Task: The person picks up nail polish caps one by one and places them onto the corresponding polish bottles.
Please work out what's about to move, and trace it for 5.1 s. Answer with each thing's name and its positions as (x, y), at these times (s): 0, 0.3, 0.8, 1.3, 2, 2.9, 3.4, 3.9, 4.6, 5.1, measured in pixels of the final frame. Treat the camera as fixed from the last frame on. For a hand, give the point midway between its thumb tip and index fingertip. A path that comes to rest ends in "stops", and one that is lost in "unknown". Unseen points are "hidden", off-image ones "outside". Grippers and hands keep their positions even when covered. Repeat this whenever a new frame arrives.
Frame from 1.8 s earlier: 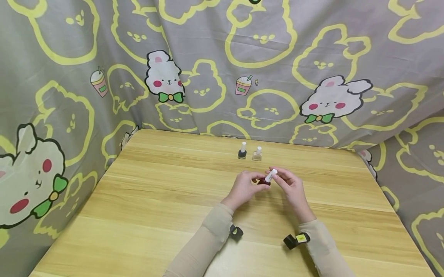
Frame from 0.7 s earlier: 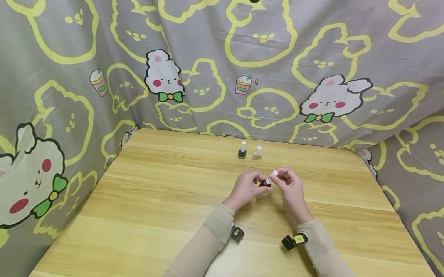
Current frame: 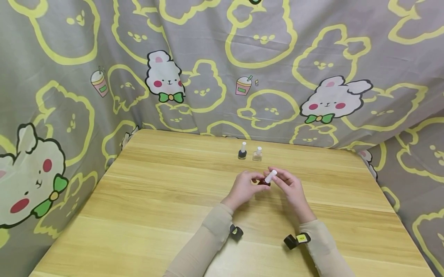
dark red nail polish bottle: (264, 182) (264, 182) (265, 183) (265, 184) (261, 181) (244, 169) (229, 163) (225, 159) (225, 152) (225, 152)
white nail polish cap: (271, 176) (271, 176) (272, 177) (272, 177) (267, 174) (248, 162) (231, 157) (226, 153) (226, 146) (226, 146)
left hand: (270, 185) (270, 184) (271, 185) (271, 186) (267, 182) (249, 170) (233, 164) (227, 159) (228, 152) (228, 151)
right hand: (272, 173) (273, 174) (273, 176) (273, 177) (276, 173) (288, 168) (297, 165) (299, 164) (298, 172) (305, 175)

